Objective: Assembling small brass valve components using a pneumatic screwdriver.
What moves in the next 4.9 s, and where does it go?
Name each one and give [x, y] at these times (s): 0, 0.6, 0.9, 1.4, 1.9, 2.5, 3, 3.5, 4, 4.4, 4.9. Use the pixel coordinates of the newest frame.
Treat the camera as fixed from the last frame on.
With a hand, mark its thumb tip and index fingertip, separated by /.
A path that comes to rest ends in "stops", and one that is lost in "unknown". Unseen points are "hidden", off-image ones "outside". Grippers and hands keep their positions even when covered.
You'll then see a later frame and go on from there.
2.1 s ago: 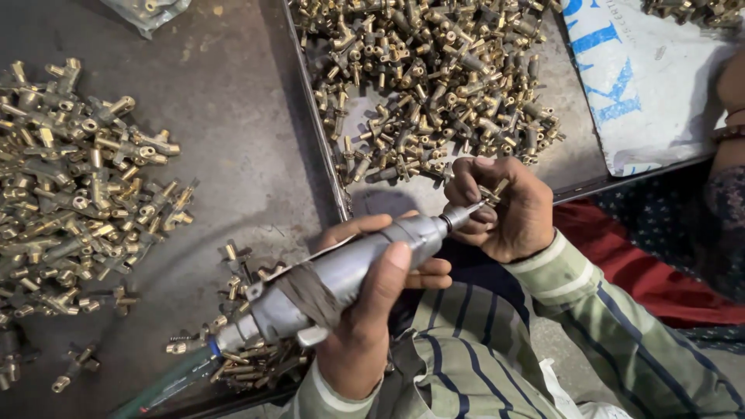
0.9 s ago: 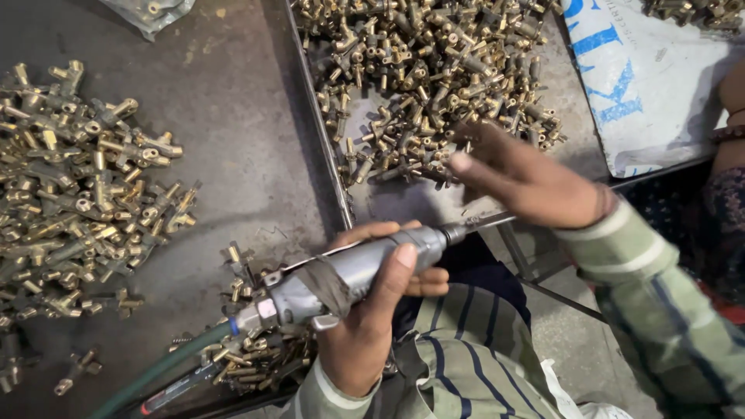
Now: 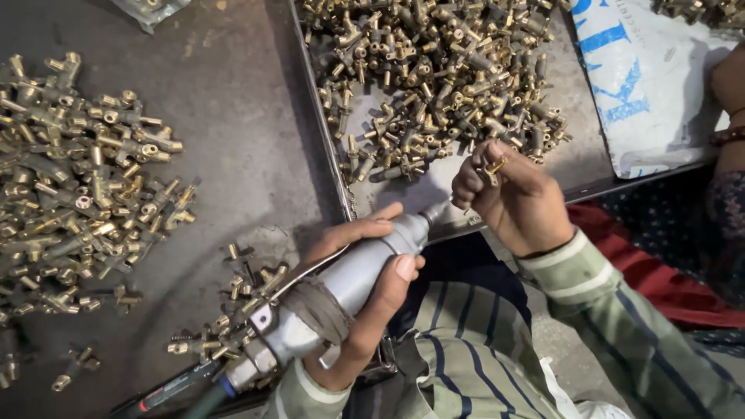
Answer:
silver pneumatic screwdriver: [335, 291] [378, 303] [385, 309] [375, 315] [383, 323] [333, 288] [379, 298] [352, 292] [346, 291] [391, 299] [358, 299]
brass valve: [491, 168] [491, 187] [489, 190] hidden hidden hidden hidden hidden hidden hidden hidden
brass valve: hidden hidden hidden hidden [424, 157] [470, 173] [491, 184] [499, 189] [493, 193] [120, 58] hidden
left hand: [403, 266]/[389, 226] [447, 286]/[427, 230] [447, 294]/[429, 255] [441, 295]/[427, 249] [441, 314]/[425, 269] [399, 259]/[380, 217] [445, 276]/[423, 226] [416, 266]/[395, 222] [408, 261]/[392, 218] [453, 297]/[443, 258] [419, 291]/[408, 261]
right hand: [500, 143]/[481, 162] [487, 145]/[484, 192] [478, 155]/[482, 196] [452, 177]/[476, 207] [432, 183]/[404, 164] [491, 148]/[459, 151] [488, 144]/[481, 188] [503, 148]/[487, 192] [489, 154]/[481, 190] [423, 151]/[418, 128] [436, 193]/[442, 178]

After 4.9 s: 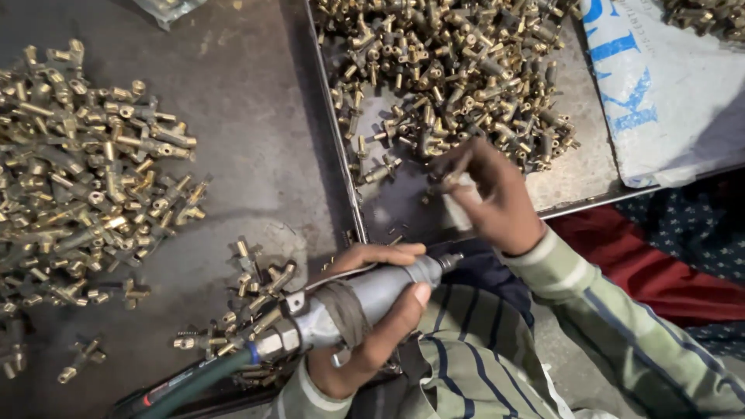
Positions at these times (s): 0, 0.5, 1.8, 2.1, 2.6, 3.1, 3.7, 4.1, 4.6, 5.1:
silver pneumatic screwdriver: [359, 300] [345, 290] [342, 270] [357, 271] [351, 307] [336, 286] [356, 290] [342, 260] [362, 273] [368, 294]
brass valve: [448, 183] [482, 179] [499, 200] hidden hidden hidden hidden hidden hidden hidden
brass valve: hidden [431, 187] [431, 187] [431, 187] [420, 205] [472, 179] [497, 194] [499, 200] [400, 139] hidden
brass valve: [380, 172] [380, 172] [380, 172] [380, 172] [380, 172] [380, 172] [380, 172] [380, 172] [380, 172] [377, 211]
left hand: [420, 292]/[408, 262] [414, 266]/[397, 222] [388, 242]/[383, 213] [407, 256]/[401, 225] [418, 295]/[402, 265] [403, 256]/[388, 219] [423, 259]/[405, 219] [380, 234]/[386, 211] [411, 259]/[408, 233] [427, 285]/[425, 262]
right hand: [437, 194]/[442, 179] [489, 151]/[471, 177] [497, 163]/[488, 197] [463, 175]/[459, 153] [425, 220]/[426, 190] [493, 153]/[466, 175] [493, 162]/[485, 195] [503, 166]/[489, 198] [475, 92]/[440, 89] [403, 217]/[387, 207]

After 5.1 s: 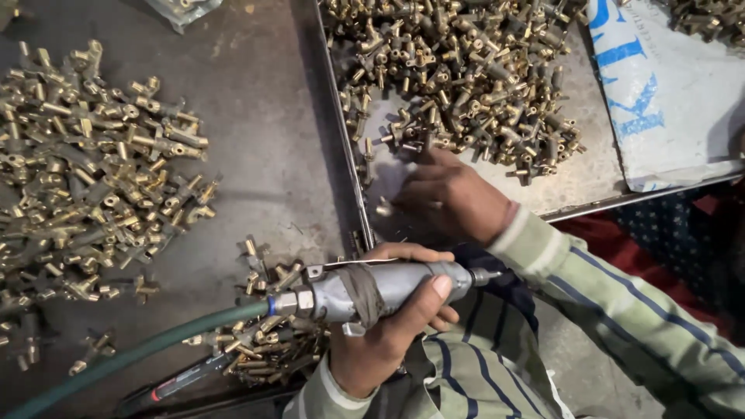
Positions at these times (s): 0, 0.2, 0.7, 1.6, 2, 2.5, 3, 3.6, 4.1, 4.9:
silver pneumatic screwdriver: [380, 289] [359, 290] [360, 284] [417, 323] [411, 328] [388, 313] [399, 342] [370, 320] [361, 304] [374, 313]
brass valve: [390, 206] [423, 194] [497, 179] [494, 188] [491, 193] [489, 193] hidden hidden hidden hidden
brass valve: [367, 159] [367, 159] [367, 159] [367, 159] [367, 159] [367, 159] [370, 152] [456, 175] [482, 185] [484, 195]
left hand: [440, 282]/[438, 259] [423, 277]/[416, 248] [434, 260]/[416, 215] [459, 312]/[473, 282] [456, 310]/[471, 288] [444, 296]/[446, 261] [458, 341]/[440, 291] [430, 299]/[420, 260] [425, 279]/[404, 235] [435, 292]/[424, 244]
right hand: [415, 213]/[399, 203] [437, 214]/[442, 195] [508, 139]/[478, 176] [476, 158]/[490, 197] [472, 164]/[490, 201] [491, 163]/[482, 204] [367, 158]/[383, 143] [465, 154]/[444, 164] [477, 149]/[469, 192] [476, 162]/[479, 202]

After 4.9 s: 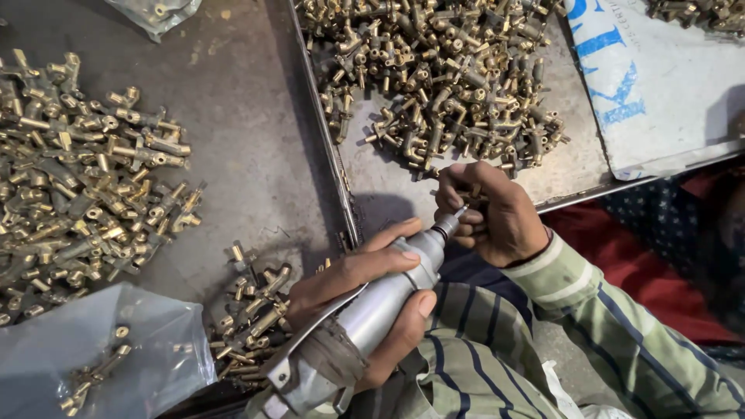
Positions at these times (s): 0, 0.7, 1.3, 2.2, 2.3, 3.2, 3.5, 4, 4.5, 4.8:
silver pneumatic screwdriver: [363, 324] [386, 335] [339, 306] [350, 304] [336, 300] [391, 377] [396, 379] [428, 368] [434, 360] [426, 361]
brass valve: hidden [453, 186] [470, 164] [484, 194] [485, 194] hidden hidden hidden hidden hidden
clear plastic bag with valves: [105, 355] [105, 355] [105, 355] [105, 355] [105, 355] [105, 355] [105, 355] [105, 355] outside outside
left hand: [423, 299]/[409, 253] [444, 321]/[440, 281] [403, 284]/[389, 238] [422, 284]/[408, 235] [407, 273]/[390, 228] [436, 367]/[429, 329] [381, 330]/[421, 351] [412, 343]/[430, 324] [428, 397]/[435, 330] [425, 391]/[431, 330]
right hand: [461, 167]/[465, 205] [435, 175]/[440, 164] [475, 175]/[455, 162] [473, 158]/[475, 198] [472, 155]/[476, 196] [242, 335]/[224, 318] [137, 346]/[117, 329] outside/[52, 416] [78, 397]/[63, 376] [90, 384]/[76, 360]

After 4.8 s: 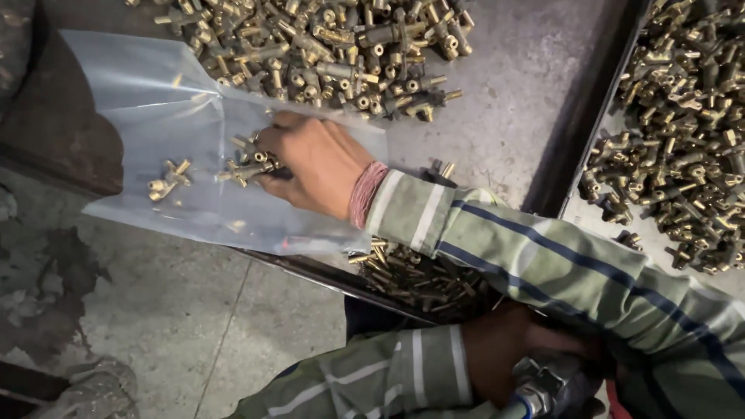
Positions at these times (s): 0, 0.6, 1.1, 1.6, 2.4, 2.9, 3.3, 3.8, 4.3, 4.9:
silver pneumatic screwdriver: [549, 384] [546, 393] [566, 389] [585, 395] [589, 400] [587, 407] [589, 405] [587, 410] [594, 401] [583, 391]
clear plastic bag with valves: [221, 157] [218, 162] [209, 171] [172, 163] stops
handful of brass valves: hidden hidden hidden hidden [496, 282] [507, 247] [492, 245] outside hidden hidden
left hand: [525, 406]/[578, 363] outside/[587, 382] [594, 414]/[614, 376] [629, 415]/[631, 378] [627, 418]/[631, 381] outside/[628, 389] outside/[634, 389] outside/[636, 386] [637, 413]/[640, 378] [622, 408]/[628, 371]
right hand: [266, 186]/[265, 156] [283, 143]/[297, 124] [334, 154]/[321, 148] [505, 254]/[489, 224] [520, 281]/[511, 271] [484, 272]/[472, 217] [492, 265]/[474, 222] outside unknown

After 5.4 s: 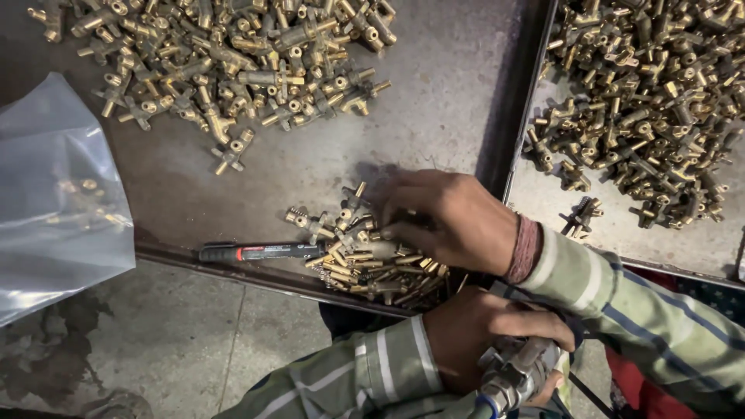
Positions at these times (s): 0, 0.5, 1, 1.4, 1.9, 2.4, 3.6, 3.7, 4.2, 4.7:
handful of brass valves: [390, 239] [445, 181] [424, 193] [362, 225] [339, 181] [366, 154] [405, 168] [403, 168] [385, 203] [409, 167]
brass valve: hidden hidden hidden hidden hidden hidden [360, 185] [359, 188] [318, 222] [306, 221]
left hand: [552, 385]/[560, 352] [553, 385]/[556, 350] [553, 382]/[561, 348] [546, 384]/[557, 348] [530, 376]/[562, 342] [531, 381]/[556, 344] [549, 383]/[556, 345] [551, 383]/[556, 345] [539, 387]/[559, 347] [552, 381]/[555, 350]
right hand: [387, 245]/[385, 227] [449, 157]/[415, 148] [397, 199]/[393, 196] [366, 246]/[360, 220] [317, 196]/[306, 190] [342, 180]/[335, 178] [376, 192]/[367, 174] [375, 195]/[364, 176] [357, 222]/[333, 204] [407, 176]/[391, 180]

